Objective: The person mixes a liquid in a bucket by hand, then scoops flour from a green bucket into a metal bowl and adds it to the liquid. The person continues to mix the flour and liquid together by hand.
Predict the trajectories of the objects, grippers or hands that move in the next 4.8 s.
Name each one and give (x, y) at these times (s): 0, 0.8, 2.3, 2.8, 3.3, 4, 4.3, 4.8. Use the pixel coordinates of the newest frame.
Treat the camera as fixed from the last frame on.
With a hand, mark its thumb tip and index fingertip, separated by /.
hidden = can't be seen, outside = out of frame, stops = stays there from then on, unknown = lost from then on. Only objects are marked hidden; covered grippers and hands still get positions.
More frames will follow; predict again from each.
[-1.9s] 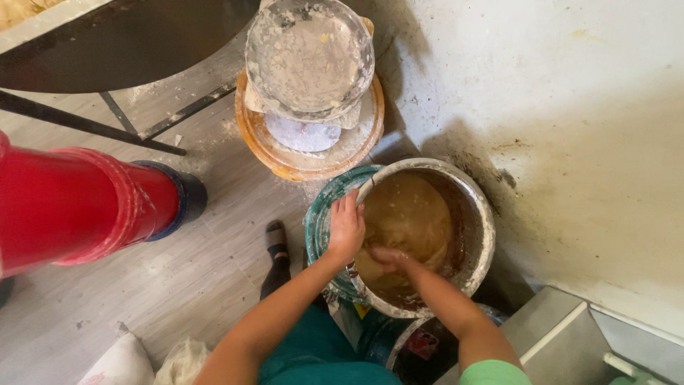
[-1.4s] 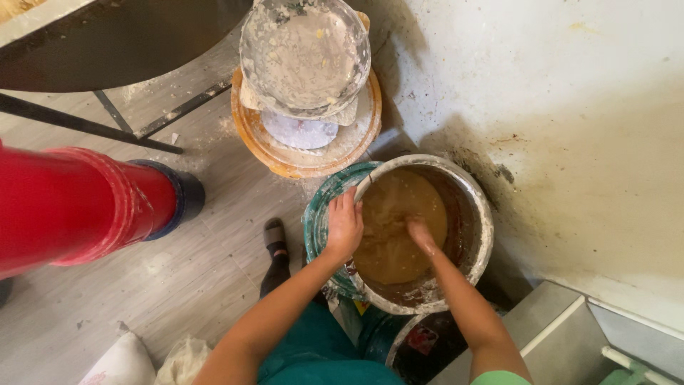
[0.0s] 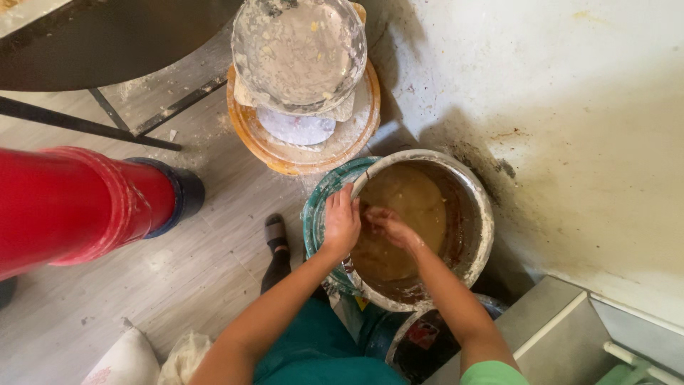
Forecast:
right hand: (369, 217)/(366, 213) (415, 183)/(412, 187) (409, 182)/(402, 178) (393, 171)/(388, 169) (354, 206)/(347, 207) (390, 228)/(386, 231) (356, 212)/(350, 207) (386, 213)/(383, 214)

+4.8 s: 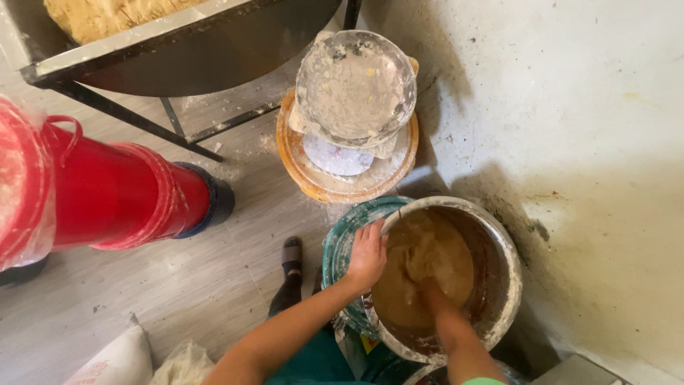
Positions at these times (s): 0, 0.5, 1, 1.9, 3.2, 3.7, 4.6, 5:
left hand: (384, 238)/(382, 219) (384, 238)/(382, 220) (387, 236)/(385, 219) (385, 236)/(383, 219) (385, 241)/(381, 224) (389, 241)/(387, 224) (377, 243)/(377, 234) (373, 247)/(372, 236)
right hand: (407, 255)/(404, 256) (369, 249)/(363, 251) (378, 273)/(373, 277) (372, 278)/(368, 283) (389, 251)/(386, 254) (375, 270)/(368, 275) (455, 287)/(456, 284) (469, 280)/(456, 271)

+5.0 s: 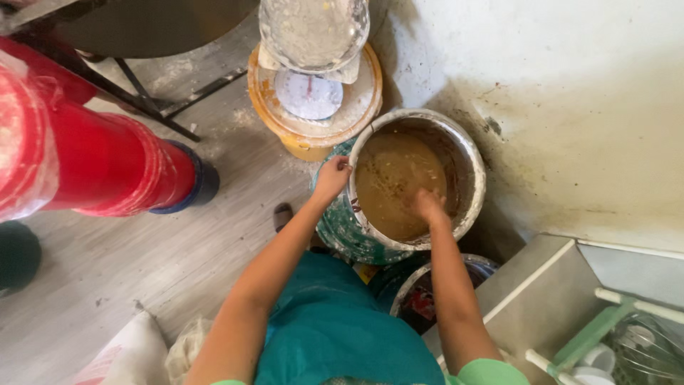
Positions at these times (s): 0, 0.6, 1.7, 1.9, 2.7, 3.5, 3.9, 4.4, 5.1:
left hand: (349, 167)/(347, 160) (344, 171)/(343, 165) outside outside outside outside outside outside outside
right hand: (434, 173)/(422, 169) (415, 201)/(414, 195) (413, 181)/(424, 159) (424, 173)/(438, 155) (358, 201)/(363, 189) (194, 246)/(192, 234) (84, 262)/(91, 253) (63, 256)/(69, 249) (141, 359)/(152, 343)

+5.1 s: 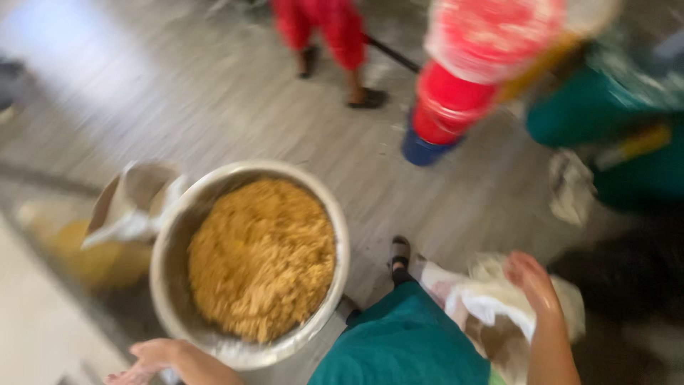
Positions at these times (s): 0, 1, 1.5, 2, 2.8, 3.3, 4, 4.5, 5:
red bucket with floury lid and plastic liner: (489, 37) (489, 37) (530, 52) (613, 29) (611, 167) (554, 166) (608, 134) stops
left hand: (137, 343)/(100, 374) (463, 54)/(458, 60) (490, 24)/(481, 38) (546, 1)/(540, 21) (569, 142)/(560, 161) (531, 140)/(522, 155) outside outside outside
right hand: (513, 251)/(509, 243) (638, 167)/(659, 158) (568, 69)/(567, 69) (677, 45)/(659, 45) (634, 190)/(626, 198) (572, 180)/(562, 189) outside outside outside

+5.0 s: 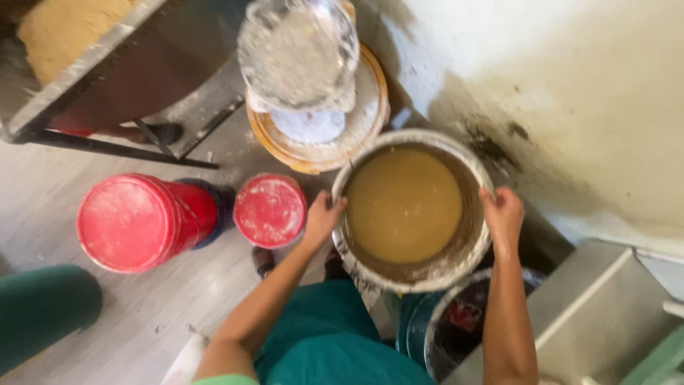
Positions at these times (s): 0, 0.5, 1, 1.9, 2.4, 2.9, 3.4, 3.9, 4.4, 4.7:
large metal pot of batter: (413, 211) (322, 242) (240, 247) (238, 231) (230, 237) (228, 221) (233, 225) (230, 223) (229, 221) (233, 215)
green bucket lid: (342, 221) (342, 221) (342, 221) (342, 221) (384, 220) (389, 219) (387, 231) (427, 313) (455, 327) (485, 316)
left hand: (343, 198)/(332, 198) (245, 190)/(242, 195) (197, 181)/(196, 186) (215, 179)/(208, 182) (211, 184)/(203, 179) (190, 213)/(183, 195) (192, 255)/(191, 241) (190, 259)/(192, 242) (194, 263)/(196, 247) (236, 180)/(238, 174)
right hand: (482, 191)/(491, 200) (400, 258)/(403, 263) (283, 291)/(292, 287) (268, 273)/(272, 272) (360, 268)/(369, 269) (368, 262)/(379, 258) (368, 275)/(382, 273) (377, 349)/(383, 345) (423, 369)/(418, 353) (401, 327)/(400, 316)

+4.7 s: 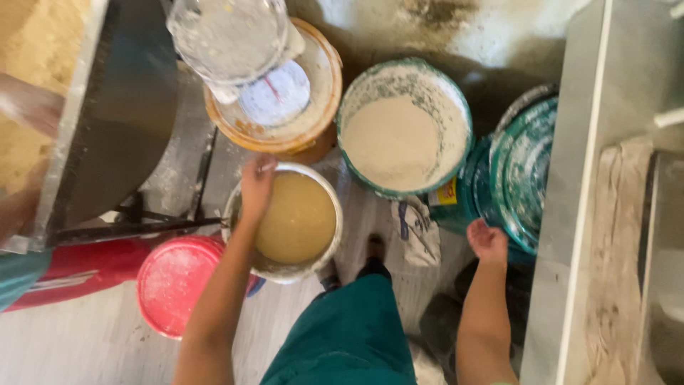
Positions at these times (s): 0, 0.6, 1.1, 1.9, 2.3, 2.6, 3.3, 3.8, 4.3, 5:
wide flour-crusted metal bowl: (228, 32) outside (438, 85) (442, 103) (430, 90) (436, 115) (408, 131) (403, 118) (403, 117) (428, 85)
left hand: (271, 166)/(269, 161) (291, 89)/(269, 82) (329, 101)/(301, 96) (291, 81)/(257, 80) (326, 109)/(314, 99) (373, 115)/(380, 97) (369, 117)/(377, 101) (368, 116)/(376, 101) (366, 119)/(374, 103) (417, 81)/(412, 74)
right hand: (491, 221)/(483, 213) (453, 138)/(445, 132) (461, 133)/(462, 125) (463, 144)/(469, 127) (443, 135)/(435, 117) (443, 160)/(444, 142) (414, 163)/(413, 163) (421, 153)/(419, 152) (425, 151)/(423, 150) (455, 150)/(446, 147)

